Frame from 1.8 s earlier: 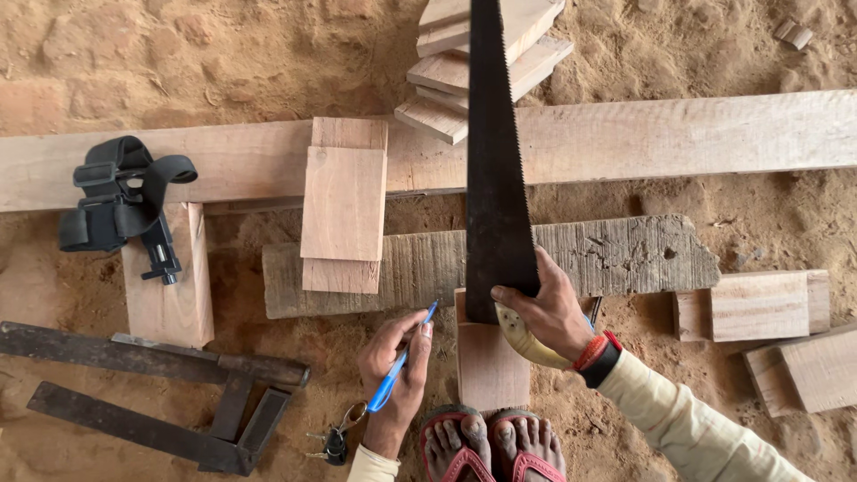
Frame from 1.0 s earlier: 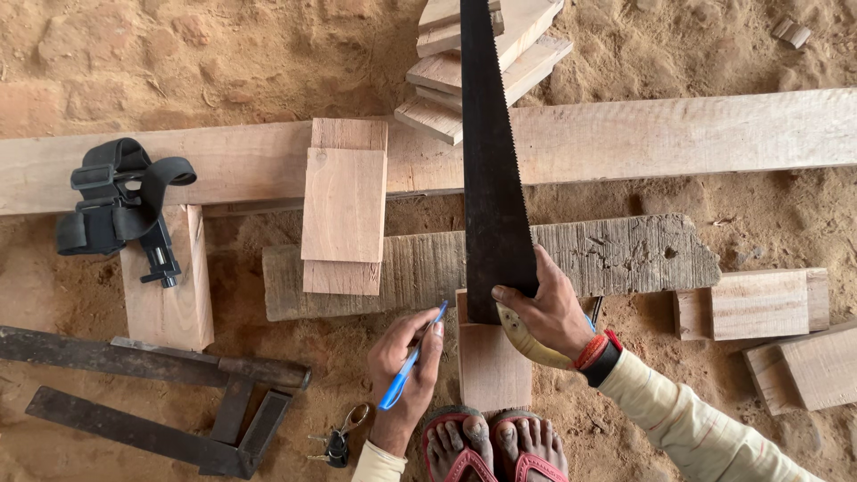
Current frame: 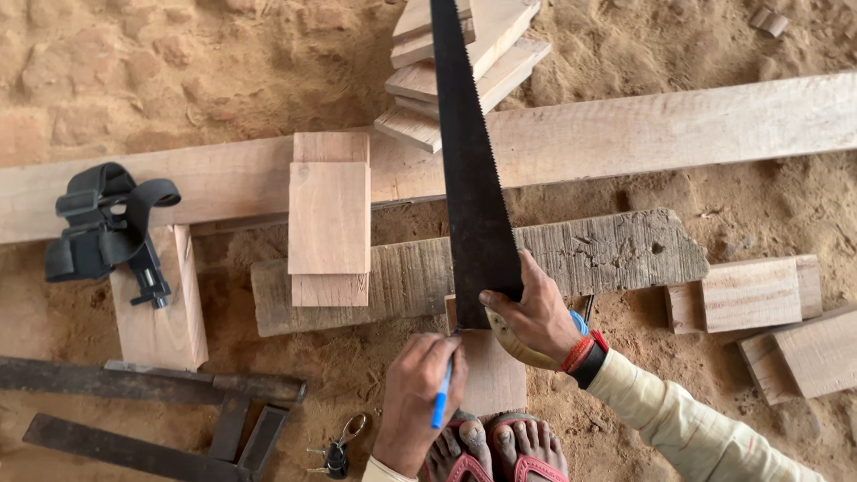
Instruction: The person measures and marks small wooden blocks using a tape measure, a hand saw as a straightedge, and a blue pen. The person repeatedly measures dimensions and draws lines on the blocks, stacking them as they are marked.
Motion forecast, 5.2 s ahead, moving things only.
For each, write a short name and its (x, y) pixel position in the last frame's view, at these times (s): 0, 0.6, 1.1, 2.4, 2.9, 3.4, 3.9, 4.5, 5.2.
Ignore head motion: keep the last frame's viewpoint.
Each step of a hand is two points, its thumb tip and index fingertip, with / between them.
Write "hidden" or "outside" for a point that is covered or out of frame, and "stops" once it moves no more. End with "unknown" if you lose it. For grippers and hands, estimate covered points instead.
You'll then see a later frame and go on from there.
hand saw with cream handle: (475, 201) (473, 201) (584, 167) (601, 188) stops
blue pen: (445, 382) (419, 352) (420, 336) (364, 393) (438, 396) (440, 404) (437, 409) (427, 403) (462, 408)
small wooden block with tenon: (489, 359) (489, 359) (489, 359) (495, 342) (497, 353) stops
small blue and white tape measure: (578, 323) (578, 323) (578, 323) (578, 323) (578, 323) (578, 323) (578, 323) (576, 331) (580, 367)
left hand: (459, 343)/(457, 337) (444, 334)/(445, 329) (441, 317)/(438, 295) (400, 370)/(385, 350) (468, 380)/(452, 354) (466, 389)/(449, 370) (461, 399)/(445, 379) (444, 391)/(437, 377) (481, 402)/(483, 390)
right hand: (484, 292)/(502, 259) (482, 294)/(500, 260) (584, 253)/(603, 230) (568, 318)/(551, 309) (505, 303)/(501, 275) (521, 349)/(529, 320) (520, 358)/(525, 328) (557, 352)/(556, 321) (545, 386)/(554, 356)

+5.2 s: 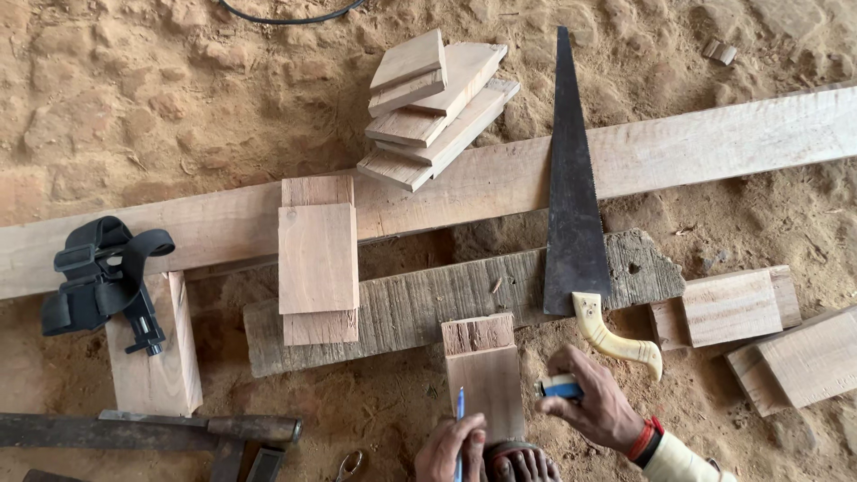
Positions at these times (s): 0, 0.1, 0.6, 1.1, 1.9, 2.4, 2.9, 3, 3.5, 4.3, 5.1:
blue pen: (459, 436) (464, 433) (434, 432) (377, 390) (380, 418) (399, 403) (398, 395) (399, 391) (390, 372) (391, 374) (404, 376)
small blue and white tape measure: (561, 388) (545, 398) (513, 400) (512, 340) stops
left hand: (477, 429)/(479, 417) (487, 426)/(485, 413) (476, 410)/(467, 407) (398, 362)/(389, 362) (398, 375)/(404, 351) (418, 361)/(418, 337) (429, 360)/(427, 347) (436, 356)/(434, 347) (433, 346)/(432, 343) (435, 353)/(434, 346) (442, 357)/(441, 349)
right hand: (540, 408)/(547, 377) (529, 416)/(536, 386) (499, 413)/(507, 385) (518, 335)/(525, 329) (518, 337)/(525, 334) (520, 341)/(525, 337) (520, 340)/(524, 339) (519, 341)/(523, 338) stops

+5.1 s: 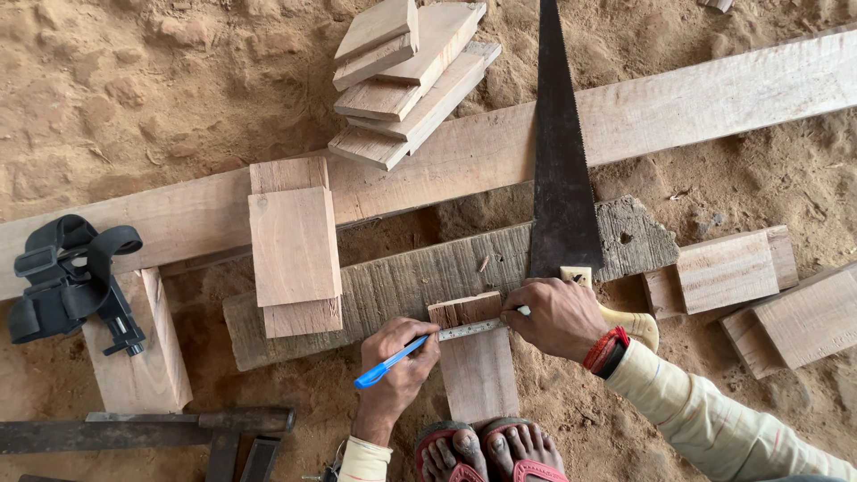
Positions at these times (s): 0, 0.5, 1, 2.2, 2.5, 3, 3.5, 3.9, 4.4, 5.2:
blue pen: (398, 357) (398, 357) (382, 352) (370, 336) (372, 337) (393, 349) (396, 348) (399, 350) (399, 353) (376, 359)
left hand: (435, 336)/(433, 328) (435, 336)/(435, 330) (422, 328)/(423, 321) (411, 309)/(412, 301) (413, 308)/(415, 300) (434, 323)/(433, 314) (435, 321)/(432, 314) (436, 319)/(432, 313) (435, 319)/(431, 313) (415, 326)/(411, 317)
right hand: (507, 317)/(511, 314) (509, 316)/(513, 312) (510, 316)/(515, 311) (507, 305)/(512, 299) (503, 304)/(511, 298) (503, 303)/(510, 297) (503, 304)/(511, 298) (504, 303)/(510, 297) (504, 303)/(511, 297) (509, 311)/(513, 306)

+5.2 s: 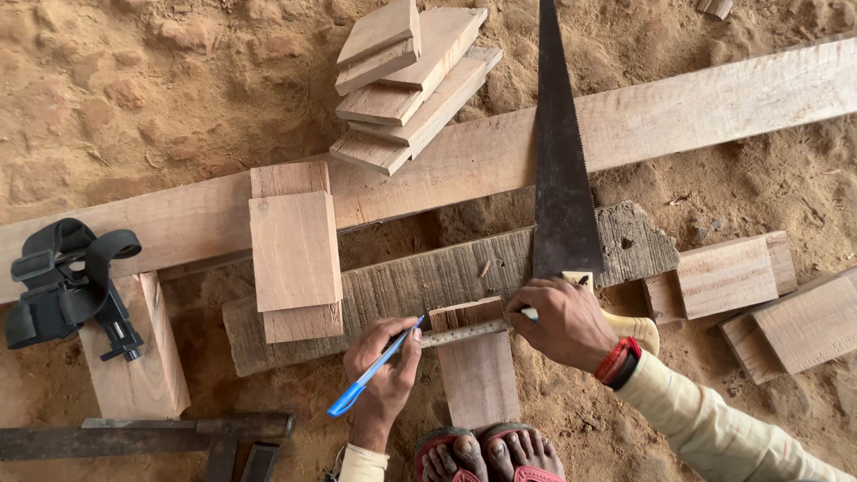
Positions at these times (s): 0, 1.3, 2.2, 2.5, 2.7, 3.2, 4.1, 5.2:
blue pen: (378, 364) (375, 365) (408, 384) (403, 384) (403, 384) (408, 385) (436, 368) (381, 360)
left hand: (416, 332)/(412, 322) (410, 331)/(407, 321) (425, 351)/(418, 337) (423, 352)/(417, 339) (421, 349)/(416, 336) (424, 350)/(419, 337) (473, 337)/(474, 326) (418, 326)/(419, 316)

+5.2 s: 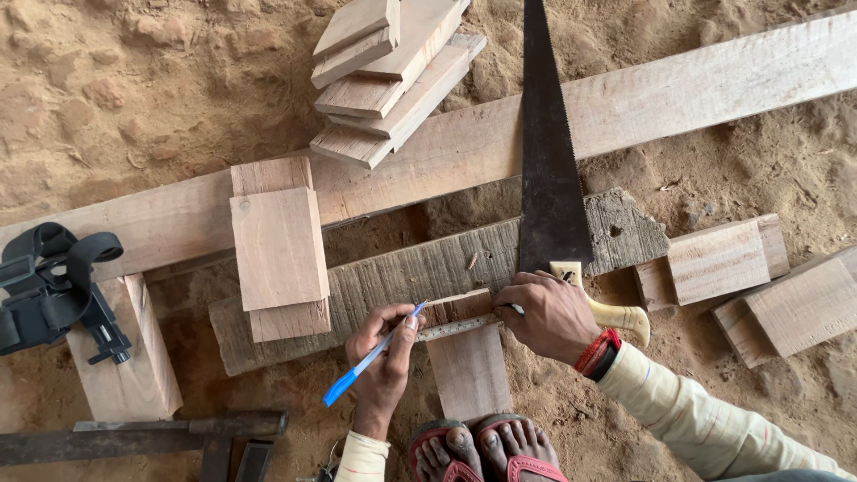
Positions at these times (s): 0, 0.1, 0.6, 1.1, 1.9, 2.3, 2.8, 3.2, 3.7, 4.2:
blue pen: (375, 353) (376, 353) (433, 357) (437, 351) (435, 353) (436, 354) (366, 347) (370, 341) (366, 337) (365, 336)
left hand: (410, 319)/(411, 309) (410, 319)/(411, 309) (470, 330)/(467, 323) (472, 326)/(469, 318) (470, 327)/(469, 318) (469, 327)/(466, 318) (404, 314)/(407, 306) (406, 307)/(408, 296) (401, 304)/(404, 292) (400, 302)/(403, 290)

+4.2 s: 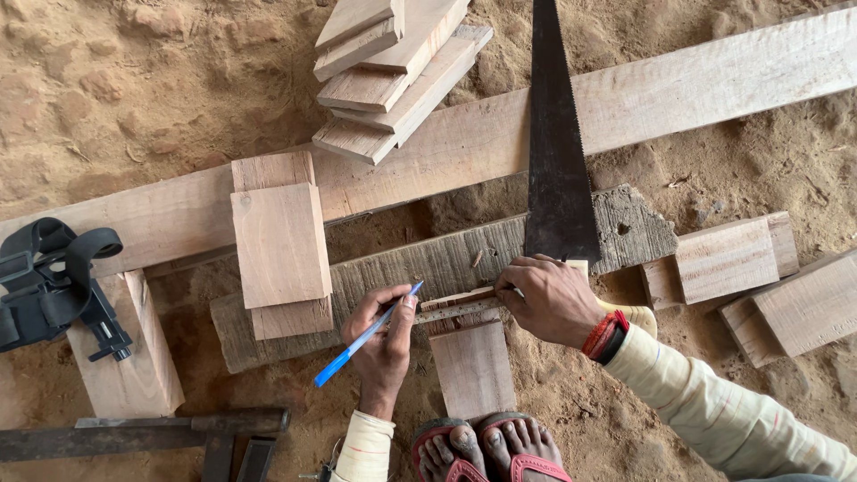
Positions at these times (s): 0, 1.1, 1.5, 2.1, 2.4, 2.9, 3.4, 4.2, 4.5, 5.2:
hand saw with cream handle: (557, 169) (557, 169) (557, 169) (557, 169) (557, 169) (557, 169) (556, 169) (527, 171) (537, 165) (491, 190)
blue pen: (368, 333) (437, 341) (437, 338) (438, 339) (438, 336) (386, 373) (368, 388) (373, 388) stops
small blue and white tape measure: (501, 301) (500, 300) (500, 299) (500, 299) (499, 299) (525, 338) (537, 340) stops
left hand: (404, 299)/(407, 287) (470, 312)/(470, 301) (472, 312)/(470, 299) (472, 311)/(470, 300) (471, 311)/(468, 301) (418, 331)/(419, 320) (395, 345)/(391, 333) (399, 350)/(394, 340) stops
right hand: (505, 296)/(508, 291) (505, 295)/(507, 289) (502, 295)/(506, 289) (503, 297)/(506, 289) (502, 297)/(505, 288) (513, 347)/(514, 326) (559, 272)/(596, 223) (569, 268)/(610, 197) (557, 284)/(551, 258) (509, 294)/(517, 255)

